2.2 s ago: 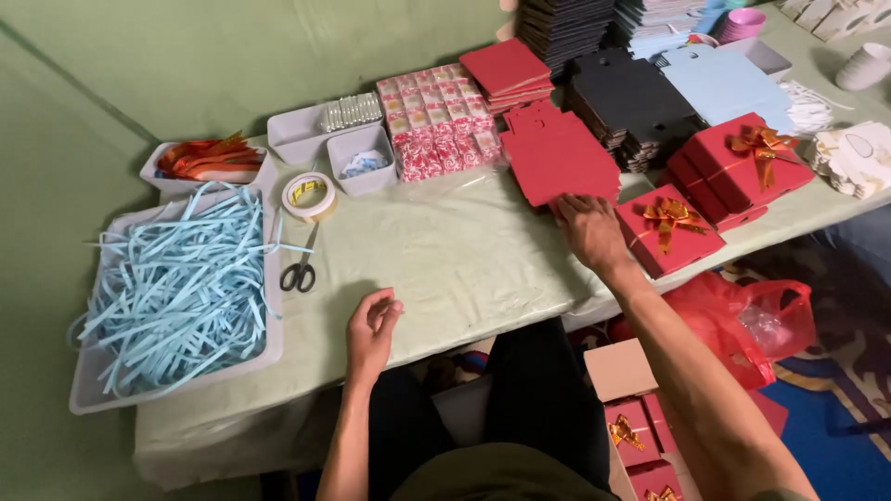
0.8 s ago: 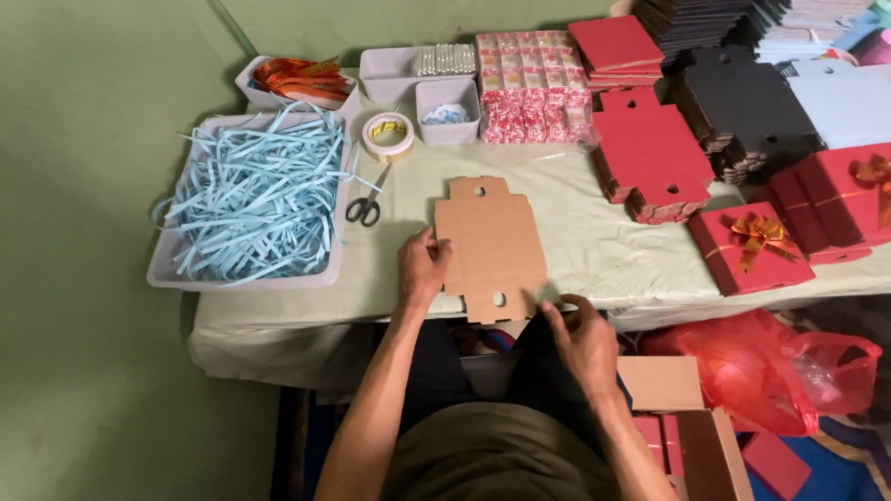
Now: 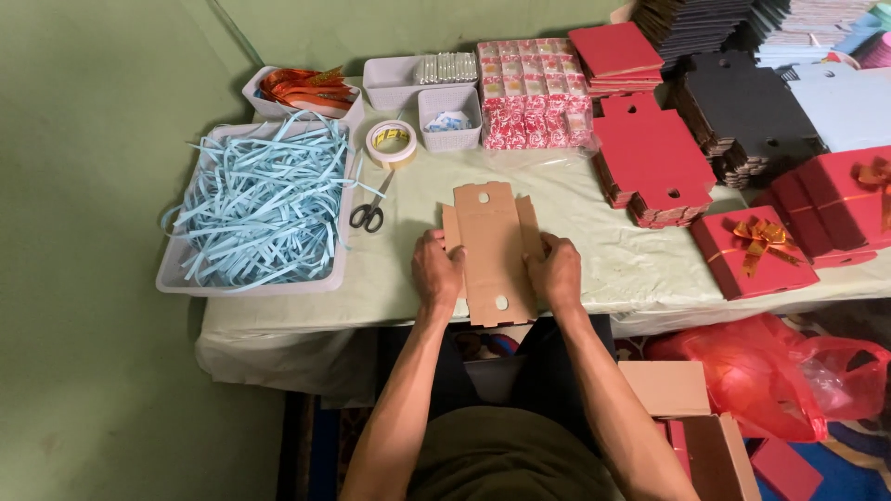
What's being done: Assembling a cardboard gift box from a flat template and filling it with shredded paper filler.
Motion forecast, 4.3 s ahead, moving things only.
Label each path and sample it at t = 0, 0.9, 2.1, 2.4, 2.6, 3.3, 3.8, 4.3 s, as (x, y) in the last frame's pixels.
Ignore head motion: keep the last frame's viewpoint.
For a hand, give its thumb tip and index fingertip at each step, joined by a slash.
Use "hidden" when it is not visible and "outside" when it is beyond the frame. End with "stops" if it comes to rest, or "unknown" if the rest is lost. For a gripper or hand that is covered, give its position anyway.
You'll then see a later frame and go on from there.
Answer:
left hand: (462, 251)/(443, 237) (485, 252)/(479, 237) (460, 218)/(456, 208) (459, 220)/(459, 213) (459, 221)/(460, 215) (459, 219)/(461, 219) (450, 208)/(452, 213) (455, 212)/(460, 215)
right hand: (519, 260)/(536, 239) (498, 257)/(510, 245) (515, 218)/(516, 202) (515, 216)/(517, 201) (515, 217)/(512, 203) (515, 216)/(510, 212) (512, 208)/(522, 199) (521, 202)/(516, 209)

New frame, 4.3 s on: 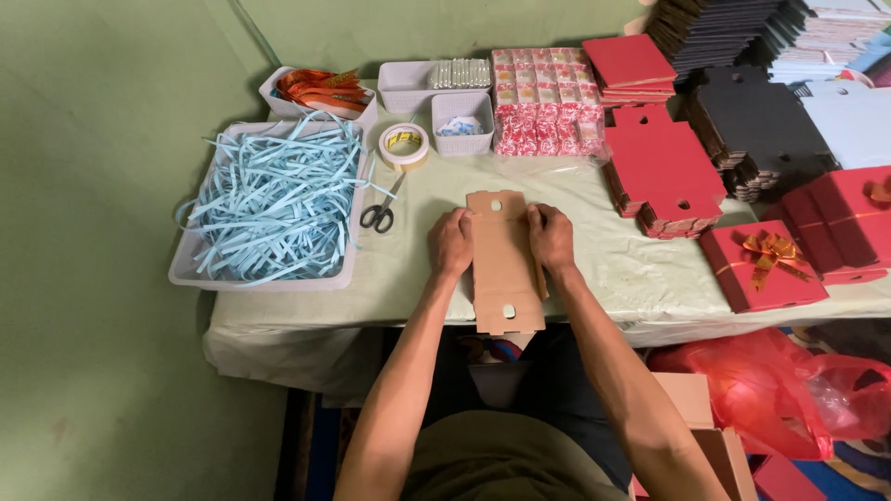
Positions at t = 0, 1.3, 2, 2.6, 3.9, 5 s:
right hand: (531, 206)/(526, 213) (527, 213)/(529, 203) (515, 225)/(523, 199) stops

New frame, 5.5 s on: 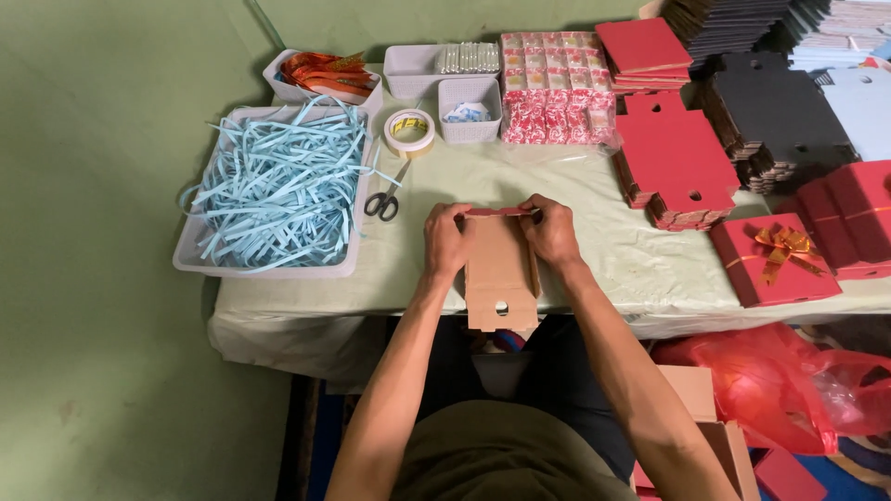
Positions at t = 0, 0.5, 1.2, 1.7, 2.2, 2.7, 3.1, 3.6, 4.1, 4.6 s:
left hand: (467, 218)/(469, 210) (472, 216)/(471, 207) (471, 223)/(472, 213) (470, 224)/(470, 211) (466, 204)/(473, 203) (479, 205)/(479, 215) (482, 205)/(479, 213) (486, 209)/(479, 214) (482, 205)/(477, 215) (478, 204)/(474, 215)
right hand: (526, 219)/(521, 210) (521, 221)/(519, 210) (517, 224)/(517, 213) (514, 223)/(521, 214) (511, 218)/(519, 210) (510, 220)/(517, 215) (507, 217)/(515, 212) (506, 218)/(512, 213) (512, 214)/(519, 217) (513, 214)/(518, 221)

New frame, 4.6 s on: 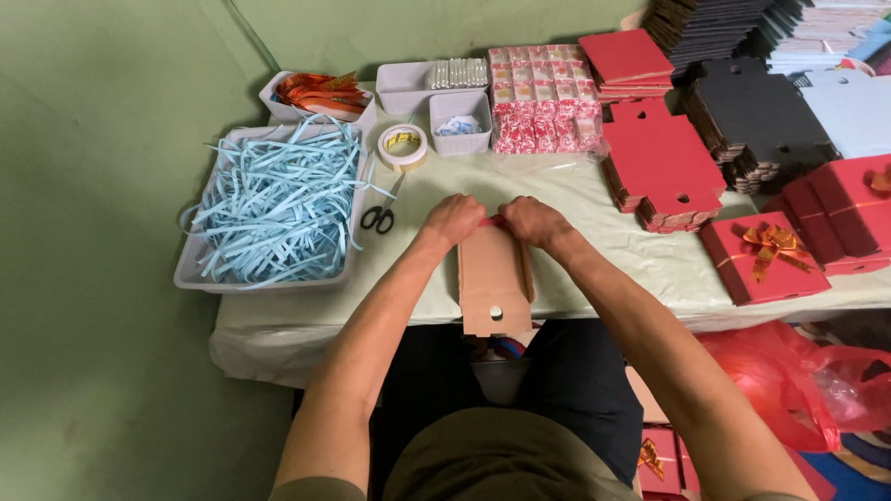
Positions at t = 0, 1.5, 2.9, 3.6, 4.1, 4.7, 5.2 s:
left hand: (471, 213)/(468, 223) (461, 242)/(452, 224) (496, 303)/(489, 305) (472, 232)/(462, 223) (464, 233)/(459, 223) stops
right hand: (506, 221)/(511, 227) (509, 236)/(516, 217) (451, 277)/(456, 279) (518, 243)/(532, 224) (519, 232)/(523, 215) stops

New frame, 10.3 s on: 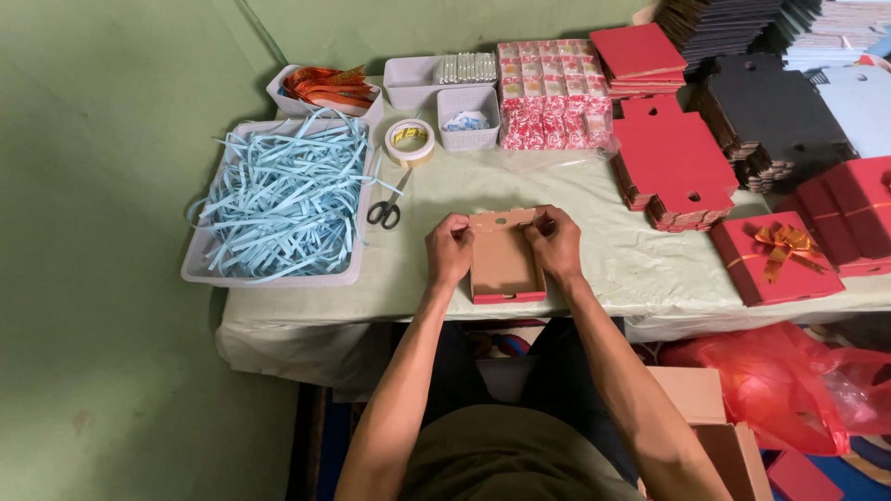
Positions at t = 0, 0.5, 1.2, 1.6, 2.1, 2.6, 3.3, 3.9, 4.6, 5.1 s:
left hand: (470, 231)/(469, 223) (467, 232)/(474, 225) (480, 244)/(474, 238) (475, 244)/(470, 236) (474, 240)/(473, 238) (476, 233)/(475, 230) (484, 230)/(480, 233) (489, 228)/(478, 231) (481, 225)/(475, 235) (482, 224)/(480, 235)
right hand: (531, 230)/(531, 222) (529, 231)/(526, 224) (525, 244)/(523, 232) (518, 242)/(519, 230) (516, 239)/(515, 228) (514, 235)/(517, 229) (513, 234)/(523, 230) (512, 234)/(521, 229) (518, 236)/(523, 234) (520, 234)/(526, 235)

